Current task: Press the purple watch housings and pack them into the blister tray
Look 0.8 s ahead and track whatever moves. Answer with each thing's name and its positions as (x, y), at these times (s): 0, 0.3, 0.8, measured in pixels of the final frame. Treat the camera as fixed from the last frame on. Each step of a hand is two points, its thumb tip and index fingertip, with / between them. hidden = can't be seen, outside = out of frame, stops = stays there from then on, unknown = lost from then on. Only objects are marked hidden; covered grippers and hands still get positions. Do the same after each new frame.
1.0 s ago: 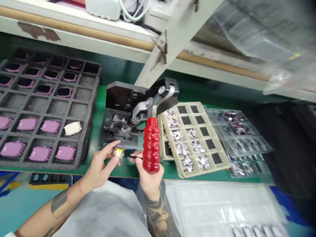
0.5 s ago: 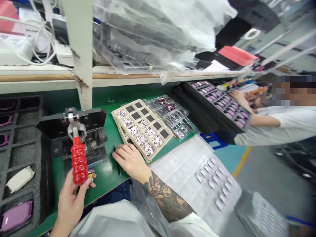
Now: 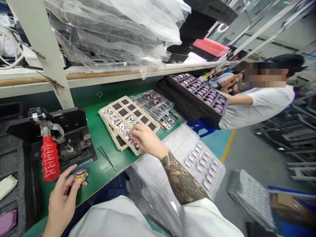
left hand: (80, 177)/(76, 165) (77, 177)/(74, 169) (83, 177)/(86, 171)
right hand: (132, 135)/(128, 134) (130, 134)/(129, 138) (104, 159)/(101, 160)

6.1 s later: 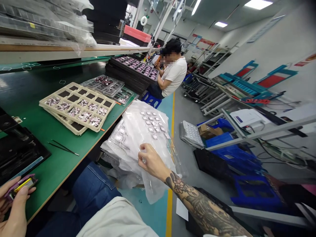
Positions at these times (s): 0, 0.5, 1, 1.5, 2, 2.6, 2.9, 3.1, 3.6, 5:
purple watch housing: hidden hidden (109, 186) (150, 171) (140, 166) (129, 160) (117, 168) (116, 175) (103, 171) (13, 177)
clear blister tray of watch covers: (148, 138) (158, 136) (171, 138) (165, 135) (157, 134) (154, 140) (161, 141) (160, 139) (99, 119) (99, 119)
purple watch back cover: hidden hidden hidden hidden hidden hidden hidden hidden (160, 125) (25, 165)
right hand: (141, 159)/(140, 161) (164, 169)/(165, 172) (171, 162)/(173, 163) (154, 151)/(152, 147) (155, 156)/(148, 144) (160, 167)/(152, 159) (160, 169)/(153, 159) (159, 175)/(152, 163) (161, 125)/(159, 124) (35, 168)/(19, 165)

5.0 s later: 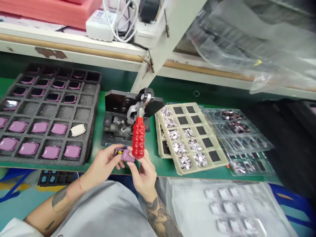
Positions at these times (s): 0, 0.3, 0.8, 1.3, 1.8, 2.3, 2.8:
purple watch housing: (119, 153) (121, 153) (122, 156) (116, 151) (114, 166) (114, 156) hidden
purple watch housing: hidden hidden hidden hidden (108, 132) (120, 136) (139, 150)
purple watch back cover: (128, 155) (123, 154) (123, 156) (116, 151) (114, 166) (114, 156) hidden
left hand: (124, 154)/(124, 151) (121, 155)/(125, 146) (121, 159)/(125, 154) (118, 158)/(120, 145) (115, 172)/(117, 161) (114, 161)/(118, 147) (117, 140)/(123, 135)
right hand: (129, 161)/(128, 155) (124, 159)/(122, 152) (128, 155)/(123, 154) (135, 155)/(142, 132) (140, 143)/(145, 130) (122, 136)/(116, 134) (139, 156)/(140, 145)

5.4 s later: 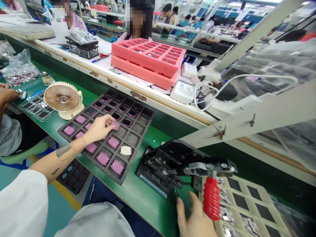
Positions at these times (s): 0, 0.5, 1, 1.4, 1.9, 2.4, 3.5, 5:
purple watch housing: (115, 125) (121, 132) stops
purple watch housing: hidden (93, 111) (126, 162) (155, 194) (154, 194) (161, 193) (155, 199) (168, 230)
black tweezers: (176, 197) (180, 234) (195, 227) (183, 231) (174, 212) (209, 235) (176, 202) (176, 202)
left hand: (114, 126)/(115, 123) (95, 114)/(98, 114) (128, 170)/(131, 160) (156, 199)/(156, 187) (154, 199)/(154, 185) (156, 192)/(155, 183) (152, 201)/(151, 192) (164, 226)/(153, 229)
right hand: (176, 199)/(182, 191) (182, 220)/(183, 212) (184, 220)/(184, 216) (165, 213)/(168, 210) (165, 209)/(163, 208) (196, 227)/(191, 225) (223, 198)/(219, 195) (159, 232)/(163, 219)

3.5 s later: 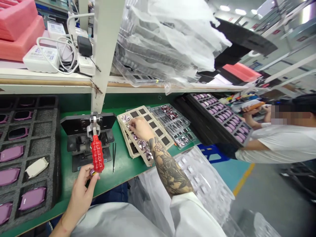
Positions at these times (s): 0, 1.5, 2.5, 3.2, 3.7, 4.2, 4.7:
purple watch housing: (94, 172) (103, 190) (113, 172) (91, 181) (91, 168) (89, 168) (87, 172)
red-handled press lever: (97, 155) (97, 155) (97, 155) (97, 155) (97, 155) (97, 155) (108, 159)
purple watch back cover: hidden hidden (219, 223) (91, 179) (91, 167) (88, 168) (87, 172)
left hand: (97, 174)/(95, 167) (107, 183)/(104, 192) (114, 174)/(106, 163) (92, 178)/(94, 165) (93, 172)/(96, 160) (89, 173)/(94, 167) (97, 173)/(95, 161)
right hand: (132, 126)/(130, 126) (106, 191)/(102, 181) (212, 220)/(208, 214) (99, 178)/(94, 174) (99, 166)/(97, 165) (96, 168)/(94, 169) (92, 158)/(81, 147)

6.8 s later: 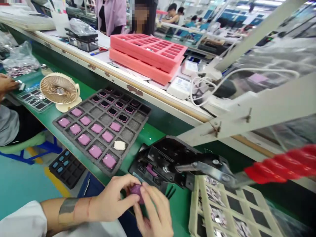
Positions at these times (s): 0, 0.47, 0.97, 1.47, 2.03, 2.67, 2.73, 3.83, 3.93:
purple watch housing: (137, 192) (104, 119) (107, 122) stops
purple watch housing: (123, 118) (123, 118) (123, 118) (123, 118) (123, 118) hidden hidden (141, 187) (141, 187)
black tweezers: (170, 194) (170, 194) hidden hidden hidden hidden hidden (170, 215) (167, 211)
red-handled press lever: (284, 166) (300, 186) (230, 226) (213, 221) (201, 199) stops
purple watch back cover: (137, 192) (104, 119) (107, 122) stops
left hand: (138, 198)/(141, 191) (106, 119)/(107, 116) (106, 124)/(109, 120) (105, 124)/(107, 119) (119, 120)/(123, 120) unknown
right hand: (140, 200)/(145, 190) (276, 171)/outside (258, 233)/(226, 236) (213, 236)/(187, 211) (192, 202)/(195, 196) (169, 206)/(167, 193) (173, 210)/(170, 196) (157, 198)/(154, 197) (155, 197)/(152, 195)

